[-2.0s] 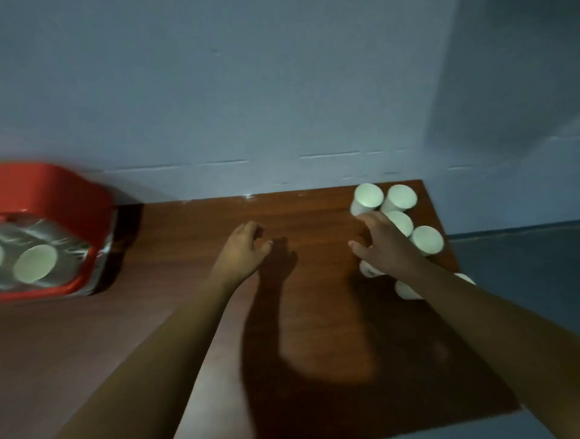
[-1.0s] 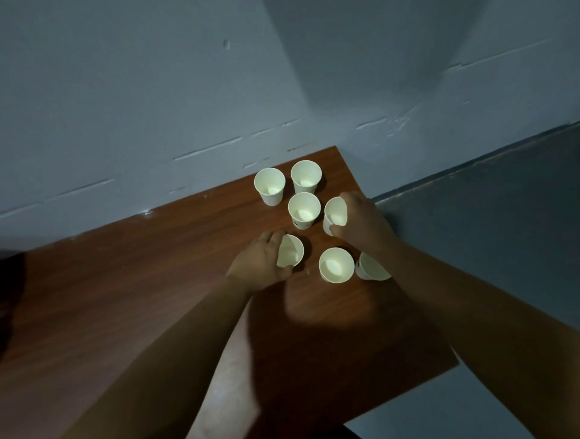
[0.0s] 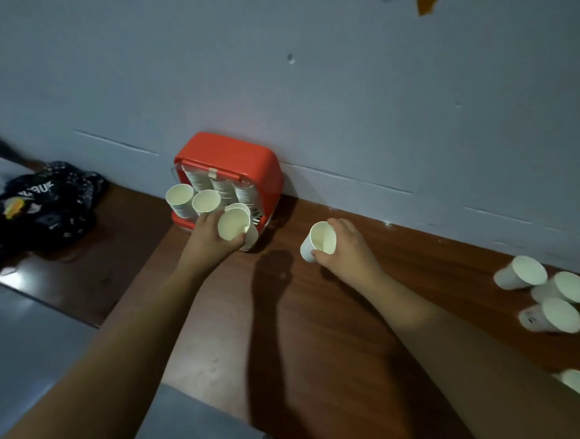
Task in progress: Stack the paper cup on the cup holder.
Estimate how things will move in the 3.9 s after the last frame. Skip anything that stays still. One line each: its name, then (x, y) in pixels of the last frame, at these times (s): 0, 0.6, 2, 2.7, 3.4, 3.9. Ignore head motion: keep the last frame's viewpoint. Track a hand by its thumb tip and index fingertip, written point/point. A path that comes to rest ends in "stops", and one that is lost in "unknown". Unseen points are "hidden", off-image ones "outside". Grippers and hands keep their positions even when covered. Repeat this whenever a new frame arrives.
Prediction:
white paper cup: (233, 225) (243, 216) hidden hidden hidden hidden
white paper cup: (318, 241) (289, 219) (237, 214) stops
white paper cup: (569, 380) (569, 380) (569, 380) (569, 380) (579, 394) (571, 355)
left hand: (243, 237)/(231, 222) (245, 220)/(229, 206) (222, 228)/(220, 221) (384, 291)/(377, 287) outside outside/(579, 334)
right hand: (312, 253)/(327, 221) (283, 228)/(295, 198) (253, 226)/(264, 208) (491, 343)/(510, 321) outside outside

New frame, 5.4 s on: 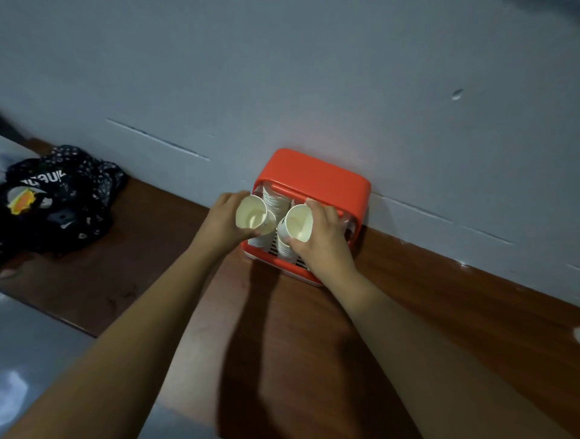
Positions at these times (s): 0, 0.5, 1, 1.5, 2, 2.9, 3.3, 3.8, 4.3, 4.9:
white paper cup: (255, 215) (260, 225) (255, 219) stops
white paper cup: (297, 224) (288, 233) (295, 238) (295, 238) (295, 238) (295, 238) (295, 238) (295, 238) hidden hidden
white paper cup: outside outside outside outside outside (565, 318) (479, 280) (320, 213) (295, 229) (294, 237)
white paper cup: outside outside outside outside outside outside (536, 328) (391, 249) (335, 244) (323, 250)
left hand: (260, 236)/(247, 197) (258, 244)/(258, 208) (267, 264)/(261, 242) (462, 326)/(445, 302) outside outside/(573, 299) (504, 306)/(489, 260) (336, 234)/(322, 190) (299, 248)/(299, 209) (291, 255)/(295, 217)
right hand: (288, 240)/(309, 203) (281, 246)/(296, 221) (353, 270)/(369, 251) (558, 372)/(577, 356) outside outside (527, 333)/(552, 310) (385, 262)/(409, 231) (326, 252)/(345, 224) (313, 267)/(337, 235)

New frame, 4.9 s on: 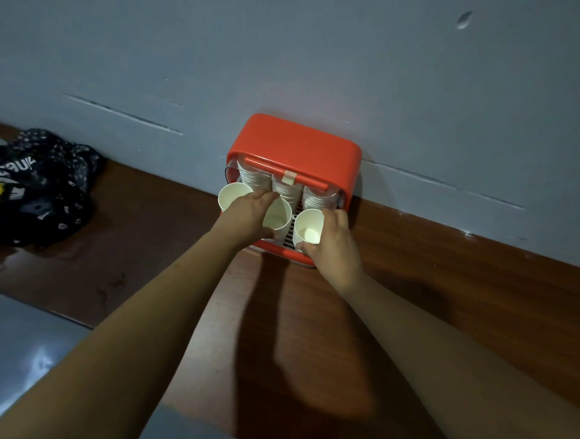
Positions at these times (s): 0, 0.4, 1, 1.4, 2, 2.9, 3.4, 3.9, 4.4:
white paper cup: outside outside outside outside outside (442, 274) (323, 215) (317, 212) (313, 223)
left hand: (273, 236)/(275, 193) (280, 235)/(272, 195) (482, 312)/(466, 293) outside outside (437, 279)/(432, 251) (305, 225)/(310, 192) (277, 230)/(279, 192) (274, 233)/(274, 192)
right hand: (297, 249)/(323, 211) (320, 247)/(346, 218) (574, 352)/outside outside outside (445, 288)/(454, 258) (313, 227)/(334, 194) (318, 234)/(336, 221) (305, 237)/(325, 222)

